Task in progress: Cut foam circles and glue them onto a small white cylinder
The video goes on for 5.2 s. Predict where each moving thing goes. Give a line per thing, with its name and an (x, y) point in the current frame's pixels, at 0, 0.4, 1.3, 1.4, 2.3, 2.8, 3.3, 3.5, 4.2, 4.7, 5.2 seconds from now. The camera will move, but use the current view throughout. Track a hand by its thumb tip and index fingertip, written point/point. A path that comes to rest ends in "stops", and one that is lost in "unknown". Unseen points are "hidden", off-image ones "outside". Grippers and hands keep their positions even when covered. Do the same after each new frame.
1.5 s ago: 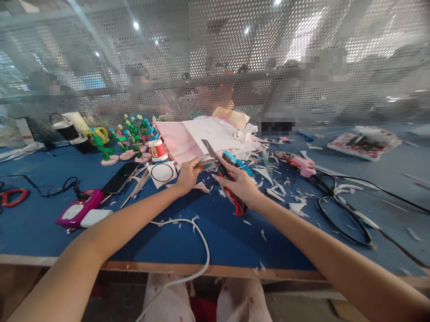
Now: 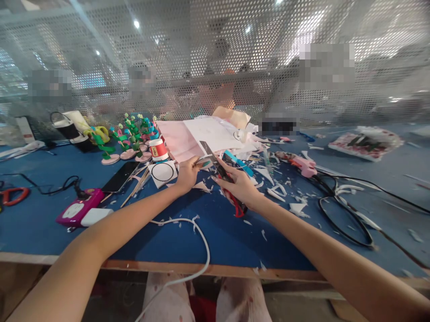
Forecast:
left hand: (202, 164)/(204, 164) (202, 164)/(203, 168) (205, 167)/(208, 170) (205, 167)/(209, 167) (203, 164)/(201, 160) (202, 165)/(203, 159) (204, 167)/(205, 159) (204, 167)/(205, 158) (205, 169)/(205, 161) (206, 169)/(206, 164) (206, 165)/(197, 156)

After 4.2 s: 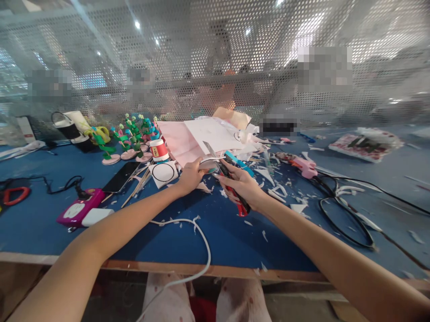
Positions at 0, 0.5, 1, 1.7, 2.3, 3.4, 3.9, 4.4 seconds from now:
white foam circle with black outline: (209, 164) (209, 164) (205, 160) (205, 161) (206, 163) (203, 157) (204, 159) (205, 160)
left hand: (206, 169)/(205, 162) (206, 169)/(206, 164) (207, 166)/(198, 156) (204, 163)/(201, 156) (204, 166)/(202, 163) (206, 162)/(200, 152) (204, 164)/(202, 154) (204, 165)/(205, 156)
right hand: (214, 176)/(218, 158) (214, 175)/(218, 157) (214, 174)/(217, 156) (218, 173)/(216, 159) (215, 174)/(216, 158) (221, 169)/(225, 150) (218, 173)/(218, 154) (217, 174)/(219, 154)

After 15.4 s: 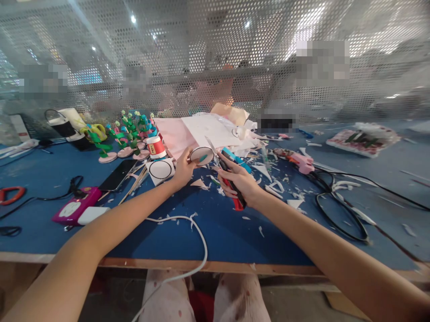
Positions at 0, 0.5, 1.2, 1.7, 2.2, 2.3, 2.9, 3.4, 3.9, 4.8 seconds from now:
left hand: (200, 160)/(197, 156) (201, 162)/(199, 158) (204, 162)/(199, 155) (200, 160)/(197, 156) (203, 162)/(197, 154) (202, 162)/(196, 153) (201, 160)/(200, 155) (203, 160)/(197, 152) (199, 157)/(195, 148) (204, 165)/(204, 160)

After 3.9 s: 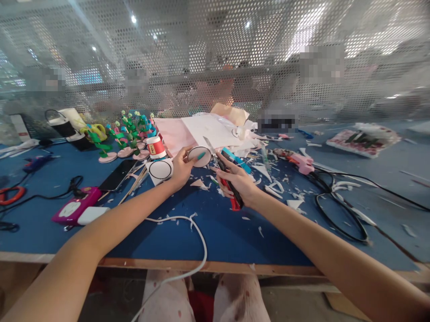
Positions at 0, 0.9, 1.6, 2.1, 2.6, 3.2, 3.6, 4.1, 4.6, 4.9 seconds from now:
left hand: (199, 157)/(195, 149) (203, 165)/(204, 160) (201, 161)/(201, 157) (204, 165)/(205, 159) (201, 161)/(201, 156) (204, 164)/(197, 147) (203, 164)/(202, 159) (202, 166)/(202, 159) (201, 162)/(202, 159) (204, 164)/(205, 162)

